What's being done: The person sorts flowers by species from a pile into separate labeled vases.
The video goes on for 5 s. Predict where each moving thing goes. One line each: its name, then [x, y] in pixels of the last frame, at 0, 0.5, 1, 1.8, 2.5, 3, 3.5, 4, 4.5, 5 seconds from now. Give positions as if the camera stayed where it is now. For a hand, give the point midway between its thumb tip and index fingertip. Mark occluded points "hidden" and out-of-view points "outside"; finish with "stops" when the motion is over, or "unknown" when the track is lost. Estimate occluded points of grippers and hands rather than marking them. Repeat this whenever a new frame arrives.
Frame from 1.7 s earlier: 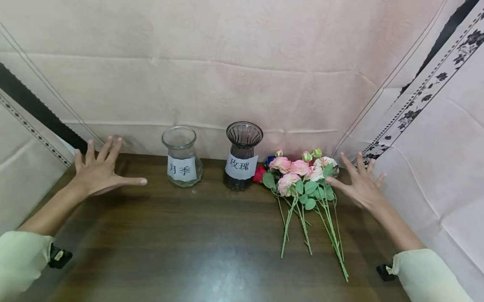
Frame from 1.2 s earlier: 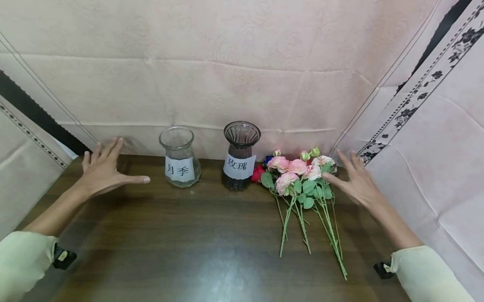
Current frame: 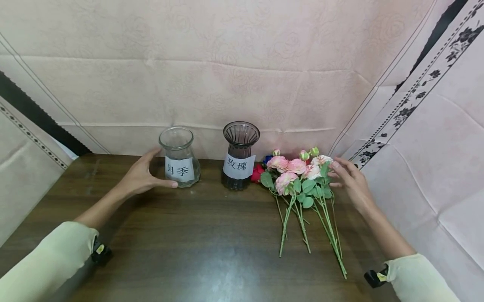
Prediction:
pink rose spray with green bud: [293, 190] [293, 190] [293, 190] [293, 190] [293, 190] [292, 187] [294, 180] [303, 166] [315, 149] [320, 134]
left hand: [166, 164] [174, 165] [176, 165] stops
right hand: [333, 160] [327, 167] [316, 178] [303, 194] [286, 205] [281, 201] [280, 192] [285, 175] [297, 152] [299, 135]

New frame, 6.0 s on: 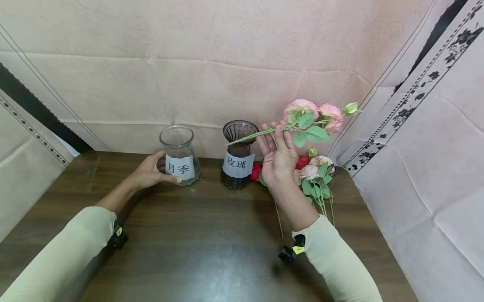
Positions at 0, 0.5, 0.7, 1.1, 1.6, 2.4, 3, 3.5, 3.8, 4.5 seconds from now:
pink rose spray with green bud: [299, 124] [285, 118] [278, 116] [257, 113] [229, 113] [211, 121] [194, 130] stops
right hand: [278, 122] [263, 117] [255, 114] [236, 111] [209, 114] [193, 127] [182, 146] [198, 167] [208, 172] [235, 175]

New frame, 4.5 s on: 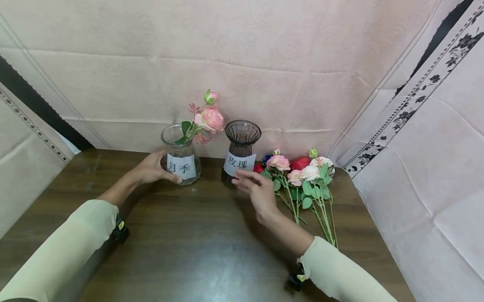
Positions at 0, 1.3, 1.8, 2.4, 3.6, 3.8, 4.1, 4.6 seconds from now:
pink rose spray with forked stem: [291, 192] [291, 192] [291, 192] [291, 192] [290, 185] [289, 185] [290, 180] [295, 172]
right hand: [237, 175] [290, 188] [302, 197] [296, 212] [287, 204] [287, 203] [286, 198] [281, 190]

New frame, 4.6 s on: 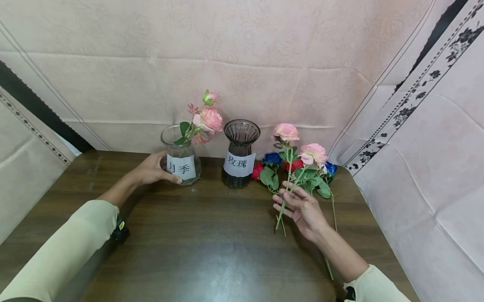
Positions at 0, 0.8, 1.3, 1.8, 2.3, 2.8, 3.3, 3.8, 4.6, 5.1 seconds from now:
pink rose spray with forked stem: [293, 171] [301, 158] [296, 155] [277, 149] [261, 138] [252, 124] [243, 115] [222, 112] [217, 122] [206, 125]
right hand: [281, 190] [273, 168] [263, 161] [239, 156] [226, 143] [219, 127] [212, 118] [195, 124] [201, 132] [181, 146]

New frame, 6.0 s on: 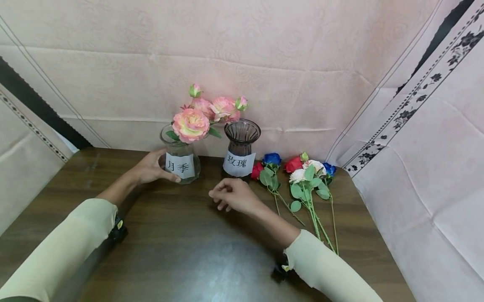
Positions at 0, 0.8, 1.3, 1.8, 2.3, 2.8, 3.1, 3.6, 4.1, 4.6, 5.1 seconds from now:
cream white rose spray: [308, 193] [308, 193] [308, 193] [308, 193] [308, 193] [307, 195] [306, 195] [306, 190] [302, 183] [299, 174] [304, 167]
right hand: [209, 194] [254, 189] [281, 188] [299, 196] [313, 205] [308, 212] [304, 213] [302, 206] [298, 196] [291, 183] [291, 172]

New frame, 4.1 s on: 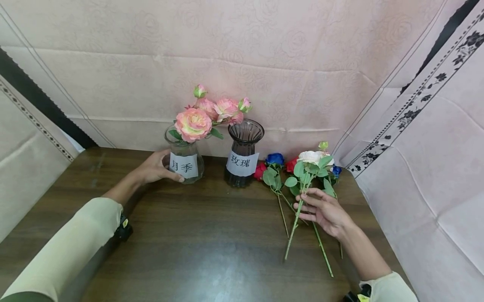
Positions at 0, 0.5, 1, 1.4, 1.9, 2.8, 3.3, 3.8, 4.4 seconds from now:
cream white rose spray: [306, 182] [303, 173] [308, 167] [309, 157] [303, 143] [283, 127] [267, 123] [242, 116] [215, 124]
right hand: [301, 195] [294, 183] [294, 172] [291, 162] [278, 146] [256, 125] [240, 124] [214, 123] [191, 134]

